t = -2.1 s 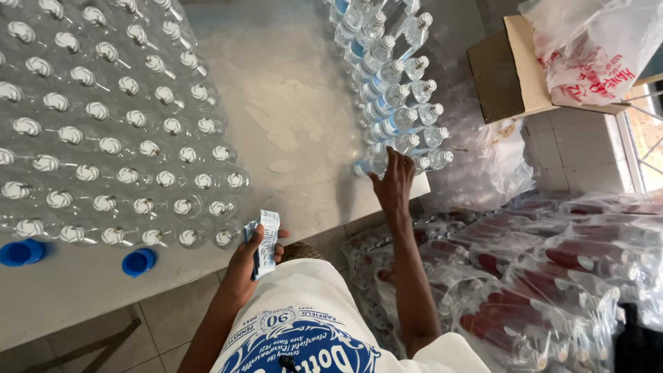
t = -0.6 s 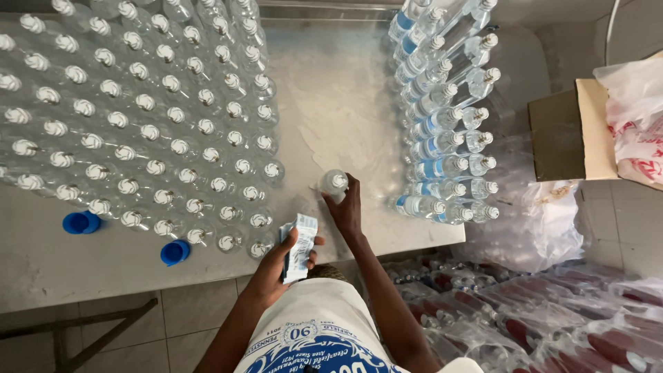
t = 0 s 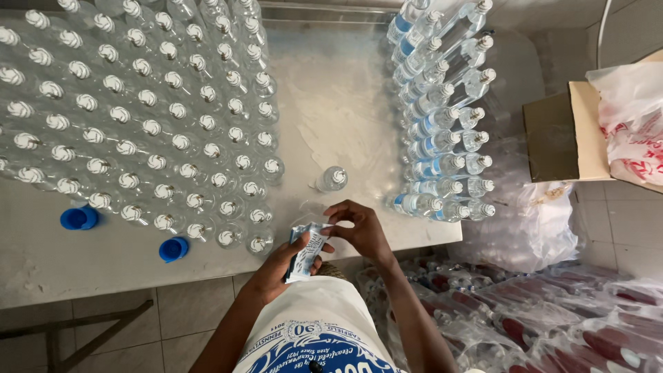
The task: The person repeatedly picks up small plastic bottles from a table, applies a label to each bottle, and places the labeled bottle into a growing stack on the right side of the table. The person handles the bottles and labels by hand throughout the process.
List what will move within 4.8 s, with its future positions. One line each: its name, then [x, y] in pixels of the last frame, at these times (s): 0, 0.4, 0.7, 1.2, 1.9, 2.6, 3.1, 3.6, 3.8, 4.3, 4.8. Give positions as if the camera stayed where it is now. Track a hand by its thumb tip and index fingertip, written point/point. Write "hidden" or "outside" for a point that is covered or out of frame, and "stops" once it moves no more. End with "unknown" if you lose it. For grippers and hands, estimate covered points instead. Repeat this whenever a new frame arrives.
stack of blue and white labels: [304, 252] [293, 245] [293, 246] [286, 249] [277, 254] [285, 249] [289, 249] stops
clear bottle with white cap: [333, 179] [333, 179] [333, 179] [333, 177] [334, 180] [335, 180] [416, 173] stops
blue and white sleeve label: hidden [331, 194] [332, 172] [333, 178] [326, 184] [327, 181] [407, 176] stops
left hand: [309, 233]/[327, 241] [293, 224]/[312, 228] [292, 226]/[310, 229] [285, 228]/[304, 230] [273, 234]/[293, 240] [283, 227]/[302, 233] [286, 229]/[306, 228] stops
right hand: [324, 231]/[324, 213] [342, 192]/[343, 184] [345, 177]/[346, 170] [325, 188]/[352, 152] [324, 194]/[342, 161] [333, 187]/[340, 165] [415, 176]/[424, 157] [377, 195]/[371, 189] [396, 202]/[385, 188] [392, 209]/[391, 197] [396, 210]/[390, 198]

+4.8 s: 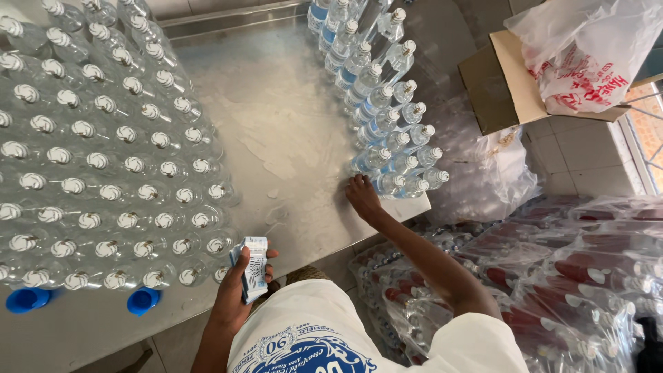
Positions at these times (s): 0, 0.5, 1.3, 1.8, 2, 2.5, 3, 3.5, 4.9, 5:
stack of blue and white labels: [254, 267] [257, 265] [255, 266] [241, 276] [239, 279] [254, 271] [262, 278] [256, 287] [250, 266] [249, 268]
clear bottle with white cap: [219, 193] [219, 193] [219, 193] [219, 193] [222, 193] [272, 188] stops
left hand: [246, 249]/[266, 244] [249, 247]/[268, 241] [245, 249]/[262, 241] [226, 260]/[251, 249] [221, 264]/[250, 249] [240, 256]/[272, 245] [256, 260]/[281, 263] [245, 268]/[274, 255] [237, 252]/[255, 238] [235, 253]/[253, 241]
right hand: [361, 198]/[352, 188] [355, 182]/[347, 166] [352, 179]/[355, 162] [259, 203]/[254, 170] [220, 208]/[227, 178] [269, 203]/[280, 174] [273, 259]/[264, 235] [267, 257]/[269, 251] [285, 176]/[281, 169] [288, 180]/[285, 173]

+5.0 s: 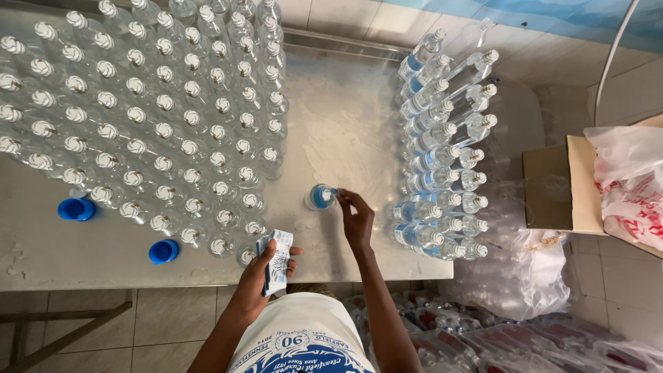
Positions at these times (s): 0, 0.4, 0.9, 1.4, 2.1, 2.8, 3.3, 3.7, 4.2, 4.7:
stack of blue and white labels: [277, 262] [276, 260] [269, 265] [272, 265] [283, 258] [278, 257] [267, 260] [276, 261] [280, 272] [270, 286]
clear bottle with white cap: [320, 197] [320, 197] [321, 198] [321, 199] [326, 197] [411, 190] [416, 191] stops
clear bottle with white cap: [270, 161] [270, 161] [270, 161] [270, 161] [270, 161] [270, 161] [275, 164] [333, 202] stops
blue and white sleeve label: [322, 197] [321, 197] [318, 199] [316, 202] [320, 198] [401, 192] hidden hidden hidden hidden
left hand: [272, 243]/[289, 239] [272, 242]/[289, 239] [266, 246]/[283, 242] [268, 247]/[283, 244] [280, 240]/[296, 236] [274, 238]/[290, 235] [259, 241]/[282, 237] [270, 241]/[301, 242] [280, 253]/[303, 256] [272, 265]/[297, 266]
right hand: [339, 198]/[339, 190] [319, 215]/[336, 175] [319, 212]/[335, 173] [314, 211]/[323, 186] [327, 206]/[326, 181] [425, 192]/[415, 182] [266, 177]/[280, 152] [318, 208]/[339, 193] [316, 245]/[317, 235] [295, 262]/[292, 256]

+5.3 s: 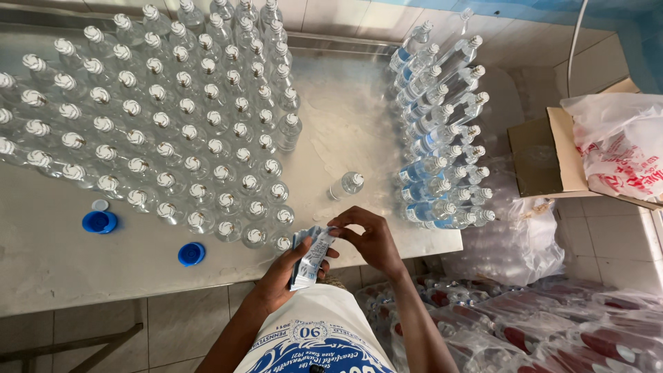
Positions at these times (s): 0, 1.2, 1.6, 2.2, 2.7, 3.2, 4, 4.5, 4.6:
stack of blue and white labels: [312, 258] [308, 238] [307, 238] [301, 242] [311, 234] [301, 236] [307, 243] [314, 254] [314, 254]
clear bottle with white cap: [347, 185] [347, 185] [349, 183] [346, 187] [364, 168] [411, 142] [421, 146] stops
clear bottle with white cap: [289, 131] [289, 131] [289, 131] [289, 131] [289, 131] [289, 131] [326, 178] stops
blue and white sleeve label: hidden [350, 182] [343, 185] [338, 191] [354, 174] [376, 165] [409, 153] stops
left hand: [309, 238]/[328, 242] [305, 219]/[321, 220] [303, 220]/[319, 220] [297, 223]/[314, 224] [306, 215]/[322, 216] [294, 217]/[312, 218] [301, 225]/[324, 224] [315, 236]/[329, 236] [314, 235]/[330, 234]
right hand: [331, 232]/[329, 224] [354, 193]/[363, 169] [345, 196]/[356, 169] [336, 200]/[347, 176] [362, 174]/[370, 147] [401, 147]/[404, 129] [318, 193]/[333, 170] [324, 236]/[324, 225] [324, 235]/[327, 223]

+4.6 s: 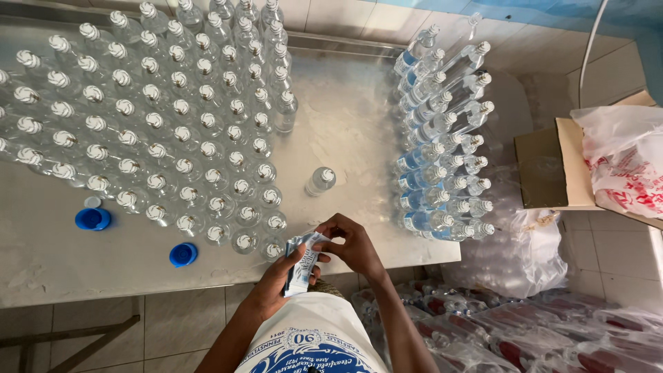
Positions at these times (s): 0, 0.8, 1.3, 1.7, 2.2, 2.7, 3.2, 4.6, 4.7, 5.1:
stack of blue and white labels: [302, 264] [301, 243] [304, 239] [302, 241] [301, 243] [309, 234] [307, 236] [302, 254] [303, 258] [295, 262]
clear bottle with white cap: [321, 181] [321, 181] [321, 181] [325, 177] [322, 181] [339, 166] [418, 133] stops
blue and white sleeve label: hidden [323, 171] [323, 176] [322, 179] [318, 185] [327, 172] [405, 141] stops
left hand: [303, 246]/[320, 243] [295, 225]/[312, 220] [297, 221]/[313, 218] [295, 222]/[310, 221] [293, 225]/[308, 223] [303, 218]/[317, 216] [300, 218]/[314, 217] [302, 236]/[321, 236] [302, 239]/[321, 240] [291, 243]/[313, 243]
right hand: [314, 245]/[318, 232] [337, 168]/[335, 160] [339, 190]/[342, 165] [319, 192]/[333, 151] [314, 197]/[330, 160] [333, 179]/[342, 147] [425, 137]/[418, 124] [318, 231]/[316, 215] [315, 237]/[312, 221] [317, 234]/[313, 223]

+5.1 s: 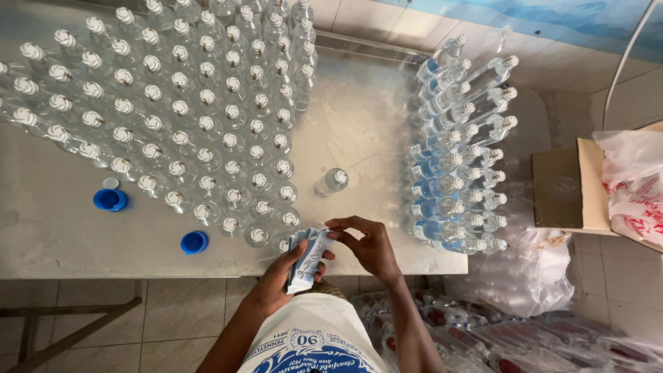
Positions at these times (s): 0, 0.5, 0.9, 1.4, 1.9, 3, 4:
stack of blue and white labels: [307, 260] [304, 244] [300, 242] [298, 245] [294, 250] [307, 234] [309, 247]
clear bottle with white cap: [333, 181] [333, 181] [333, 181] [333, 181] [332, 181] [435, 120] [435, 124]
clear bottle with white cap: [302, 86] [302, 86] [302, 86] [302, 86] [302, 86] [302, 86] [332, 181]
blue and white sleeve label: hidden [337, 175] [338, 174] [331, 179] [325, 183] [423, 124] [422, 131]
left hand: [304, 241]/[325, 243] [300, 226]/[317, 222] [296, 224]/[313, 223] [294, 228]/[311, 226] [289, 232]/[307, 228] [301, 217]/[318, 215] [304, 228]/[328, 227]
right hand: [331, 234]/[327, 223] [350, 170]/[345, 162] [352, 187]/[347, 168] [328, 195]/[337, 166] [324, 195]/[337, 168] [438, 124]/[436, 114] [319, 192]/[337, 174]

